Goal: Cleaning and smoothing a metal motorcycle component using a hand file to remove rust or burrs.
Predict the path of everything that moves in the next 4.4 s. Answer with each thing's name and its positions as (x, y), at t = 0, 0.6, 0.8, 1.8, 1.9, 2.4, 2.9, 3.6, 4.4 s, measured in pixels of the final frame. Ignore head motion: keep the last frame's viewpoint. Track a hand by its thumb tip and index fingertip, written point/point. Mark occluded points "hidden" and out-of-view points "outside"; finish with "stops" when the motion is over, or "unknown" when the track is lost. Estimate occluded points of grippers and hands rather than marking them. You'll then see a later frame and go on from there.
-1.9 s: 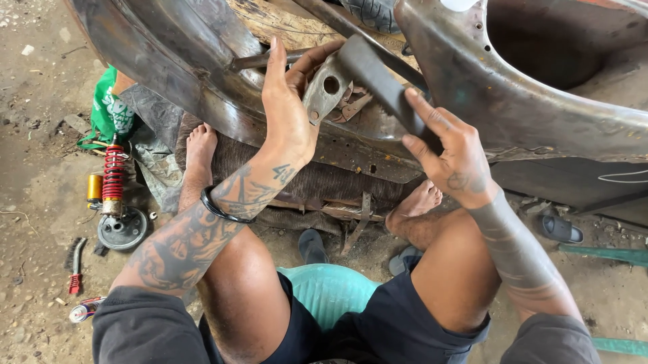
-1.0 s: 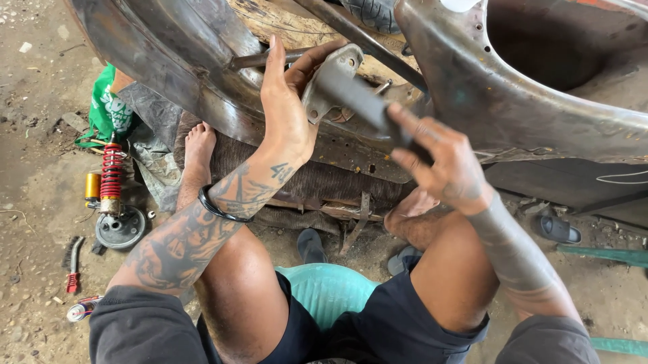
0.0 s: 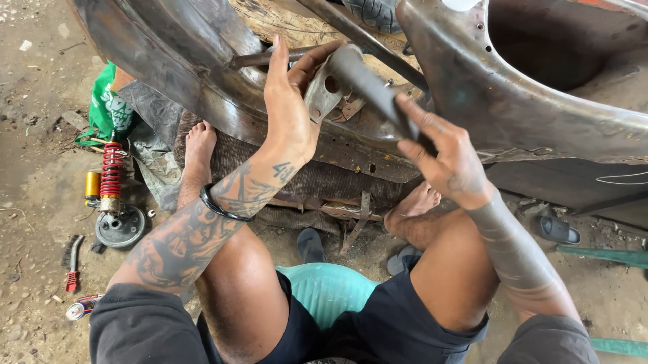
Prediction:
dark flat-backed wire brush: (384, 101) (372, 113) (366, 122) (367, 124) (389, 97) (367, 123) (383, 106) (368, 126) (389, 103)
right hand: (398, 149)/(400, 102) (396, 159)/(392, 113) (393, 161)/(393, 111) (391, 162)/(392, 112) (399, 147)/(405, 98) (393, 161)/(398, 113) (397, 152)/(405, 103) (393, 166)/(399, 115) (401, 154)/(407, 104)

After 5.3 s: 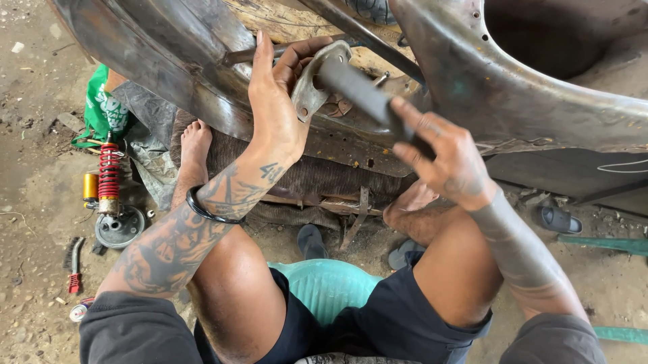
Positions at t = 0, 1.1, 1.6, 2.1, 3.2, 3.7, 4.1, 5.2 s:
dark flat-backed wire brush: (377, 105) (372, 110) (369, 111) (362, 124) (372, 111) (372, 110) (367, 115) (359, 128)
right hand: (394, 155)/(399, 105) (392, 157)/(396, 107) (391, 159)/(392, 110) (389, 162)/(392, 113) (394, 156)/(396, 110) (393, 155)/(398, 106) (392, 158)/(395, 113) (388, 162)/(391, 115)

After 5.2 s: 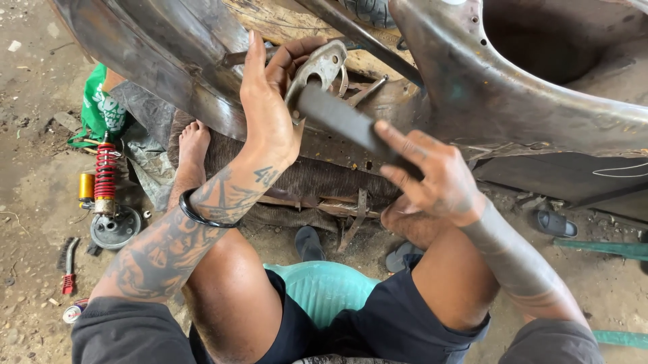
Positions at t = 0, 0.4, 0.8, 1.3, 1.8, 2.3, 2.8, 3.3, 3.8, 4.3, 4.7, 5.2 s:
gray metal bracket with holes: (315, 80) (313, 80) (314, 82) (314, 82) (322, 82) (331, 86) (334, 81) (320, 85) (328, 87) (323, 82) stops
dark flat-backed wire brush: (359, 129) (355, 132) (376, 102) (364, 116) (353, 135) (374, 101) (363, 106) (344, 128) (367, 103) (363, 111) (373, 104) (355, 123)
left hand: (251, 39)/(320, 45) (250, 37)/(317, 42) (255, 39)/(320, 48) (254, 42)/(318, 49) (260, 38)/(325, 48) (285, 39)/(334, 49) (297, 39)/(332, 48) (295, 57)/(316, 49) (297, 51)/(325, 52) (271, 37)/(327, 47) (266, 39)/(325, 48) (263, 38)/(326, 48)
right hand: (388, 164)/(391, 117) (382, 172)/(382, 127) (392, 154)/(398, 107) (390, 157)/(397, 114) (385, 166)/(389, 124) (391, 148)/(400, 106) (388, 155)/(392, 114) (377, 164)/(385, 125) (389, 150)/(395, 108) (389, 155)/(392, 110) (389, 153)/(395, 108) (384, 163)/(387, 118)

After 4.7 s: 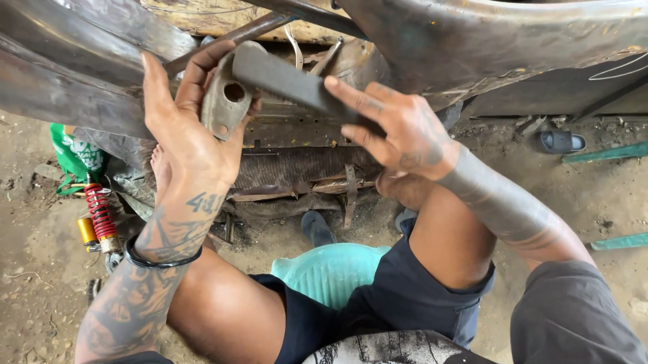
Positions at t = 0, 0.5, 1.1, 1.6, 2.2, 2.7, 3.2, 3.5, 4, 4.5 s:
gray metal bracket with holes: (233, 92) (228, 91) (240, 88) (246, 89) (246, 93) stops
dark flat-backed wire brush: (307, 90) (293, 117) (284, 128) (298, 100) (307, 88) (305, 107) (304, 113) (306, 115) (322, 81) (304, 120)
left hand: (144, 62)/(225, 47) (137, 63)/(224, 48) (148, 58)/(233, 46) (165, 57)/(240, 49) (161, 58)/(242, 50) (151, 62)/(240, 48) (160, 62)/(246, 54) (156, 62)/(243, 54) stops
right hand: (342, 136)/(330, 89) (338, 149)/(324, 102) (333, 152)/(321, 110) (343, 137)/(338, 92) (344, 132)/(339, 84) (346, 142)/(335, 94) (347, 143)/(336, 97) (348, 145)/(336, 95) (353, 130)/(345, 79) (349, 149)/(334, 102)

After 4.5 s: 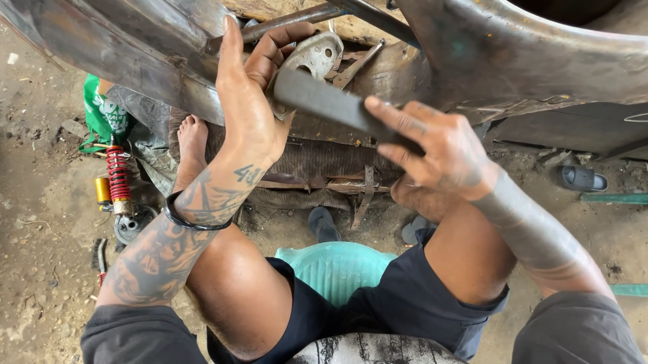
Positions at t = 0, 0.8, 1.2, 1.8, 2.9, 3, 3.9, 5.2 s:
gray metal bracket with holes: (303, 74) (300, 76) (300, 73) (297, 75) (293, 74) (295, 73) (290, 72) (288, 79)
dark flat-backed wire brush: (347, 109) (359, 95) (342, 110) (341, 110) (355, 77) (337, 110) (347, 89) (350, 87)
left hand: (228, 26)/(309, 32) (227, 26)/(306, 33) (221, 26)/(303, 31) (217, 26)/(302, 33) (218, 27)/(296, 31) (214, 25)/(296, 29) (209, 34)/(291, 31) (218, 30)/(293, 35)
right hand: (385, 145)/(381, 95) (389, 136)/(390, 85) (380, 146)/(377, 97) (378, 144)/(376, 95) (381, 129)/(382, 77) (375, 144)/(372, 95) (378, 134)/(378, 80) (379, 133)/(380, 81)

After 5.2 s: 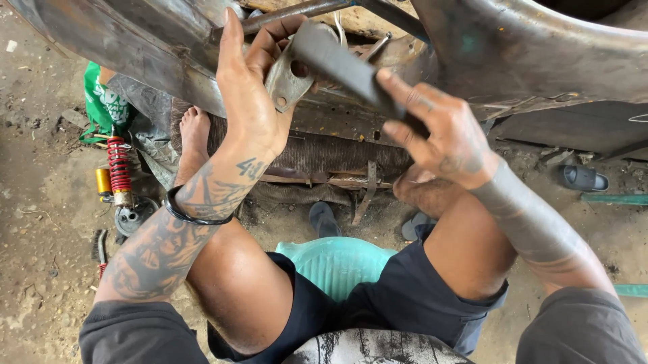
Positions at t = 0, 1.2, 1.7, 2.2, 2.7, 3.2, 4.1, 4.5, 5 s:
dark flat-backed wire brush: (359, 79) (367, 69) (352, 103) (367, 70) (350, 104) (370, 67) (357, 88) (371, 69) (352, 95)
right hand: (388, 127)/(391, 73) (392, 123)/(393, 69) (387, 138)/(386, 86) (390, 124)/(392, 69) (383, 140)/(381, 87) (391, 121)/(393, 63) (389, 133)/(386, 81) (393, 122)/(395, 67) (387, 136)/(384, 83)

